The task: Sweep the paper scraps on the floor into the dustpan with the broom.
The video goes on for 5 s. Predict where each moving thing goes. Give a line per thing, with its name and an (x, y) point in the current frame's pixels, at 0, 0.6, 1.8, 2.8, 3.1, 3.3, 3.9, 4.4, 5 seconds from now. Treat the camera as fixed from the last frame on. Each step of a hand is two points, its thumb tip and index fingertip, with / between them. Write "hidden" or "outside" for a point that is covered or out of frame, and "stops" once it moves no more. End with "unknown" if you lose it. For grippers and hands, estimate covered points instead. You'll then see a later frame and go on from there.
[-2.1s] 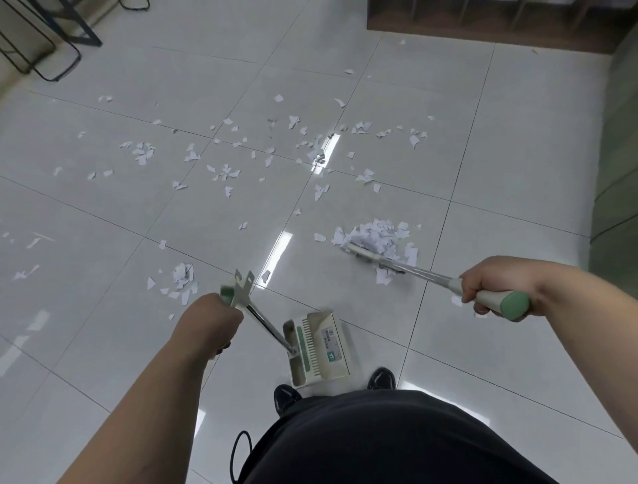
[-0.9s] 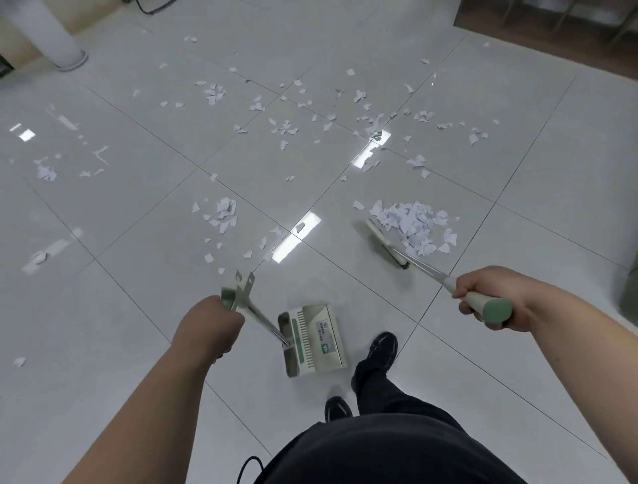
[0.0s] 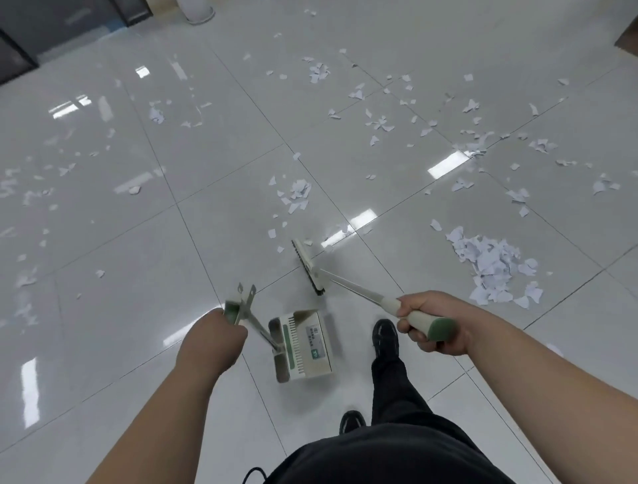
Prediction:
broom with green-tipped handle: (359, 289) (336, 201) (357, 150) (285, 141) (308, 128) (300, 116) (265, 95) (322, 71) (395, 60)
long-handled dustpan: (298, 346) (318, 255) (334, 216) (206, 188) (220, 178) (231, 172) (249, 137) (282, 115) (323, 93)
left hand: (228, 337)/(228, 336) (244, 260)/(243, 261) (253, 184)/(257, 186) (166, 178)/(166, 180) (171, 165)/(174, 167) (180, 158)/(182, 160) (200, 131)/(200, 134) (233, 100)/(234, 102) (279, 66)/(280, 68)
right hand: (398, 318)/(392, 314) (361, 202)/(357, 208) (380, 162)/(375, 169) (296, 147)/(300, 152) (317, 132)/(323, 135) (308, 126)/(315, 129) (281, 99)/(281, 106) (332, 76)/(331, 84) (400, 65)/(404, 71)

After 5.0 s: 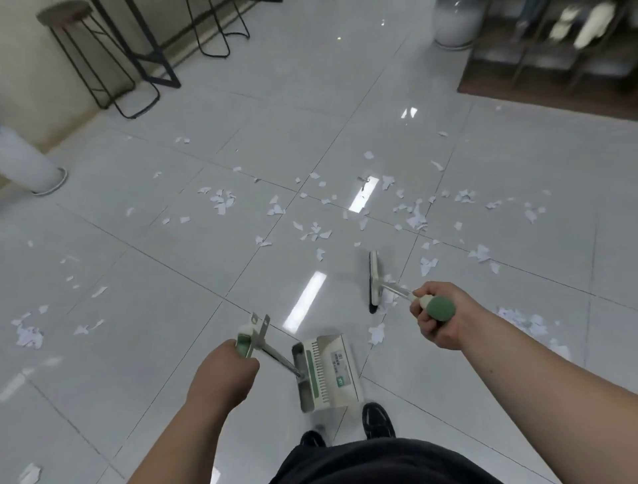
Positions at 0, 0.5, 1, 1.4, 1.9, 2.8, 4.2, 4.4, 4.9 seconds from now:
broom with green-tipped handle: (396, 289) (355, 335) (412, 375) (487, 431) outside outside outside (622, 282) outside
long-handled dustpan: (323, 373) (280, 389) (251, 407) (293, 394) (402, 421) outside (547, 328) (520, 301) (484, 287)
pile of white paper scraps: (533, 327) (533, 327) (533, 327) (533, 327) (533, 327) (546, 331) (519, 287) (501, 267) (475, 253)
left hand: (240, 368)/(243, 366) (216, 355)/(220, 355) (231, 357)/(229, 364) (280, 348)/(274, 354) (365, 359)/(365, 359) (534, 401)/(529, 396) (509, 276)/(501, 277) (489, 258)/(486, 260) (449, 244)/(450, 245)
right hand: (411, 300)/(415, 300) (385, 353)/(385, 356) (431, 404)/(434, 399) (488, 469)/(493, 462) outside outside (634, 326)/(633, 323) (633, 310)/(630, 309) (594, 325)/(602, 320)

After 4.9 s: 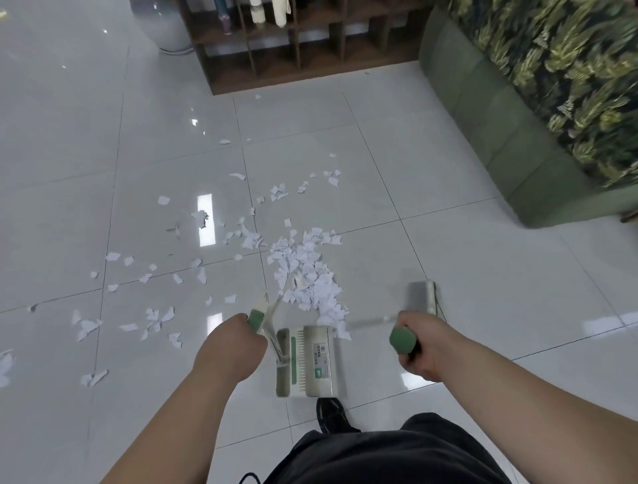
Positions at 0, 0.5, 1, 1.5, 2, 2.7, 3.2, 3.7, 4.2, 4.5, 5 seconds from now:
broom with green-tipped handle: (419, 307) (305, 325) (299, 248) (396, 205) (367, 162) (352, 203) (314, 280) (317, 257) (287, 280) (284, 276) (313, 156)
long-handled dustpan: (303, 361) (259, 403) (262, 374) (324, 284) (361, 265) (348, 302) (357, 346) (334, 384) (313, 379) (315, 352) (331, 248)
pile of white paper scraps: (307, 271) (307, 271) (274, 236) (270, 223) stops
left hand: (246, 338)/(248, 340) (196, 399)/(199, 399) (204, 382)/(208, 382) (268, 284)/(269, 286) (290, 297)/(289, 299) (288, 341)/(287, 339) (279, 403)/(279, 396) (280, 425)/(281, 420) (262, 424)/(263, 420) (265, 399)/(265, 396) (289, 269)/(289, 269)
right hand: (397, 335)/(399, 326) (302, 311)/(305, 303) (311, 251)/(314, 250) (397, 213)/(400, 208) (361, 177)/(364, 171) (362, 214)/(363, 211) (345, 279)/(342, 280) (339, 260)/(333, 257) (327, 264)/(321, 267) (318, 256)/(314, 262) (333, 137)/(333, 144)

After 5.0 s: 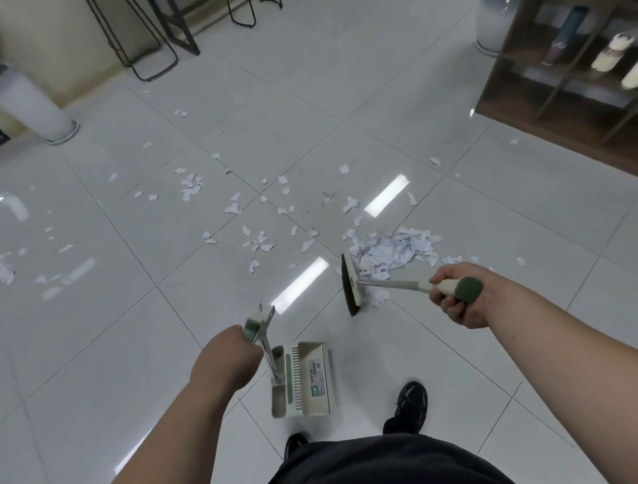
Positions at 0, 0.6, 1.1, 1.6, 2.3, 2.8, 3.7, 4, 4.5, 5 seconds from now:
broom with green-tipped handle: (394, 284) (494, 247) (601, 253) (539, 253) (430, 227) (344, 223) (415, 180) (480, 151) (431, 114) (481, 105)
long-handled dustpan: (298, 379) (408, 332) (417, 294) (408, 285) (316, 272) (267, 271) (317, 230) (371, 200) (410, 182) (427, 161)
pile of white paper scraps: (394, 250) (394, 250) (394, 250) (394, 250) (394, 250) (394, 250) (394, 250) (394, 250) (412, 101) (337, 178)
left hand: (243, 355)/(246, 355) (324, 297)/(323, 297) (360, 255)/(363, 258) (338, 251)/(337, 253) (265, 246)/(269, 247) (216, 254)/(218, 255) (279, 205)/(281, 206) (319, 176)/(322, 180) (342, 166)/(344, 166) (376, 140)/(376, 142)
right hand: (431, 290)/(430, 292) (518, 269)/(512, 265) (597, 286)/(596, 282) (516, 276)/(520, 273) (430, 237)/(435, 236) (328, 226)/(332, 223) (417, 181)/(422, 181) (461, 165)/(463, 161) (419, 121)/(418, 120) (483, 117)/(484, 117)

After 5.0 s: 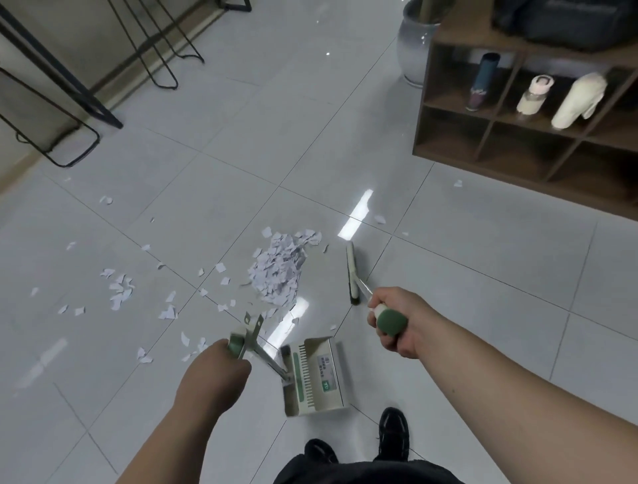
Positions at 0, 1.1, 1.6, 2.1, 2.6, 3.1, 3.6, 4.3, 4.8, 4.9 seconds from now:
broom with green-tipped handle: (366, 288) (286, 228) (308, 188) (451, 132) (452, 117) (354, 134) (334, 195) (220, 310) (201, 334) (196, 355)
long-handled dustpan: (310, 377) (239, 276) (251, 244) (361, 186) (386, 167) (337, 202) (294, 295) (242, 432) (239, 461) (243, 464)
left hand: (231, 370)/(236, 366) (189, 276)/(193, 277) (219, 236)/(217, 237) (311, 176)/(313, 179) (326, 166)/(327, 167) (284, 213)/(287, 212) (238, 326)/(241, 324) (190, 475)/(194, 475) outside outside
right hand: (370, 310)/(373, 306) (285, 249)/(290, 248) (318, 207)/(321, 206) (452, 151)/(453, 153) (447, 141)/(448, 141) (374, 134)/(373, 138) (333, 197)/(332, 198) (222, 300)/(225, 297) (216, 330)/(222, 327) (216, 342)/(224, 340)

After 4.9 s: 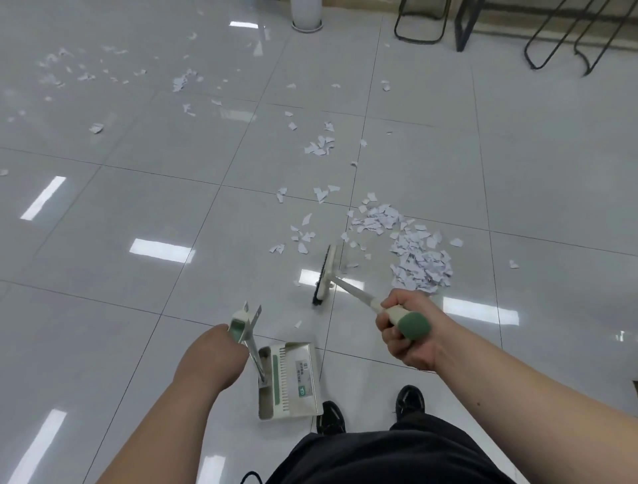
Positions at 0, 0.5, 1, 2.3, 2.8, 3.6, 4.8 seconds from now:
broom with green-tipped handle: (357, 292) (328, 300) (430, 210) (462, 174) (538, 160) (535, 209) (427, 189)
long-handled dustpan: (287, 380) (296, 387) (369, 300) (431, 243) (462, 219) (452, 218) (349, 209)
left hand: (230, 350)/(235, 350) (236, 358)/(238, 363) (310, 287)/(315, 288) (371, 230)/(373, 231) (411, 185)/(411, 187) (397, 169)/(399, 171) (312, 176)/(313, 180)
right hand: (381, 310)/(379, 310) (366, 302)/(363, 306) (451, 215)/(446, 218) (481, 178)/(473, 182) (560, 177)/(548, 181) (520, 229)/(517, 229) (413, 187)/(418, 188)

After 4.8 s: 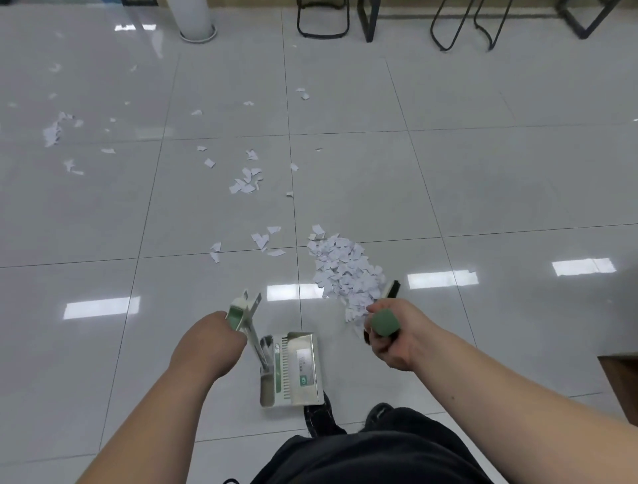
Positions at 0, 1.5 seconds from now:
broom with green-tipped handle: (383, 314) (563, 209)
long-handled dustpan: (289, 370) (461, 234)
left hand: (228, 337)/(230, 339) (407, 204)/(411, 206)
right hand: (365, 316)/(372, 312) (552, 237)/(547, 235)

